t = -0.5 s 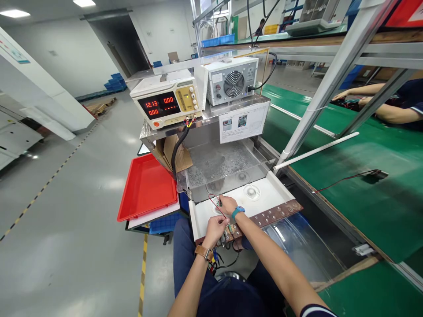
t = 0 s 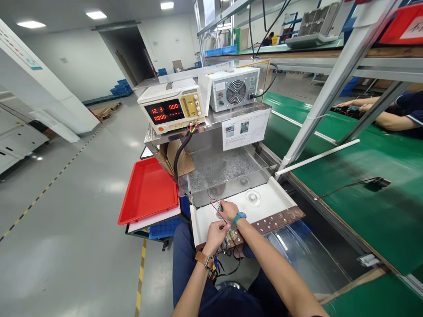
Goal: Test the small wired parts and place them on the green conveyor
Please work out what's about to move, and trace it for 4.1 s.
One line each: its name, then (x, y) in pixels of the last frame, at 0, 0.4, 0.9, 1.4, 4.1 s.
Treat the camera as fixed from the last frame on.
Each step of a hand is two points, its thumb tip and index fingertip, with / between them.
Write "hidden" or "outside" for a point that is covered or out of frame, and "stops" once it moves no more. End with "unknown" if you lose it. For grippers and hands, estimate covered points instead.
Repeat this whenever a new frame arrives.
small motor part with red and black wires: (220, 208) (220, 208) (221, 204) (220, 200) (418, 191)
right hand: (218, 212)/(221, 206) (218, 212)/(220, 206) (217, 211)/(220, 203) (216, 208)/(218, 202) outside

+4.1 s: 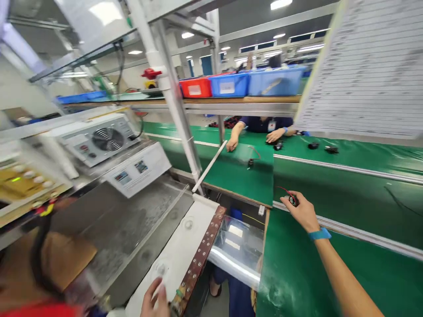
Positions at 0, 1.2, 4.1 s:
small motor part with red and black wires: (293, 200) (146, 284) (154, 278)
right hand: (282, 199)/(285, 195) (152, 290)/(161, 272) (157, 284)/(157, 273)

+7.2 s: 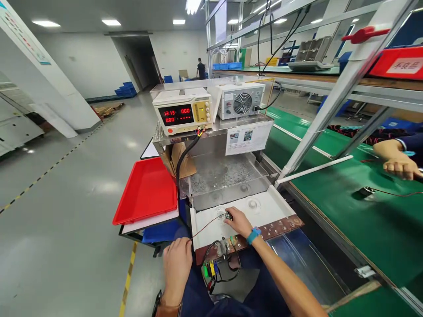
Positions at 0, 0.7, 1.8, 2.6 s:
small motor part with red and black wires: (228, 216) (221, 211) stops
left hand: (189, 240)/(192, 243) (219, 248)/(223, 259) (231, 228)/(231, 230) (231, 228)/(231, 231)
right hand: (225, 220)/(223, 212) (216, 218)/(223, 211) stops

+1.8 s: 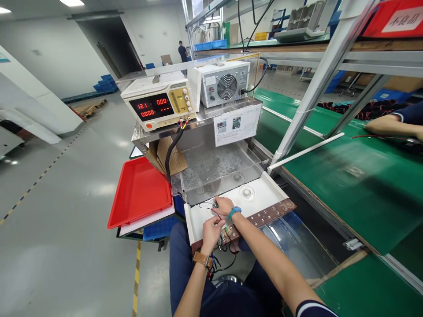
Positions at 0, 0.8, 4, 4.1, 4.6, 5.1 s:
small motor part with red and black wires: (215, 203) (216, 204) (375, 164) stops
small motor part with red and black wires: hidden hidden outside outside (221, 201) (213, 205)
left hand: (224, 220)/(225, 222) (224, 221)/(225, 223) (226, 216)/(223, 214) (228, 216)/(223, 210) (224, 230)/(228, 229) (224, 234)/(227, 234)
right hand: (213, 209)/(215, 202) (213, 208)/(215, 202) outside (417, 240)/outside (218, 205)/(218, 198) (211, 208)/(216, 203)

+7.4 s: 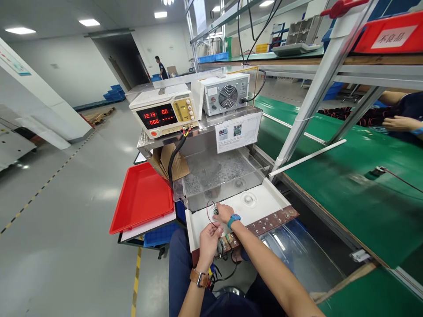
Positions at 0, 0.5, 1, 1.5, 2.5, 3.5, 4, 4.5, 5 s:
small motor part with red and black wires: (216, 211) (217, 212) (216, 211) (216, 211) (215, 211) (365, 195) (376, 168) stops
small motor part with red and black wires: hidden hidden hidden hidden hidden outside outside outside (232, 216)
right hand: (215, 216)/(217, 208) (215, 215)/(217, 207) (214, 215)/(217, 208) (214, 215)/(217, 208) (214, 216)/(216, 209) (361, 188)/(367, 192) (408, 221)/(414, 216) outside (234, 214)/(233, 207)

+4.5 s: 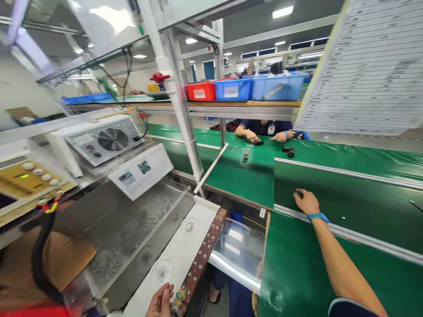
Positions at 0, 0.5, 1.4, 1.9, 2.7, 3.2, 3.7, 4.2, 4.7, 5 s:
small motor part with red and black wires: (299, 195) (137, 294) (126, 297) (130, 298) (139, 290) (143, 288) stops
right hand: (295, 196)/(296, 192) (168, 268)/(168, 258) (148, 275)/(158, 275) (163, 281)/(157, 274) (160, 282)/(159, 272) stops

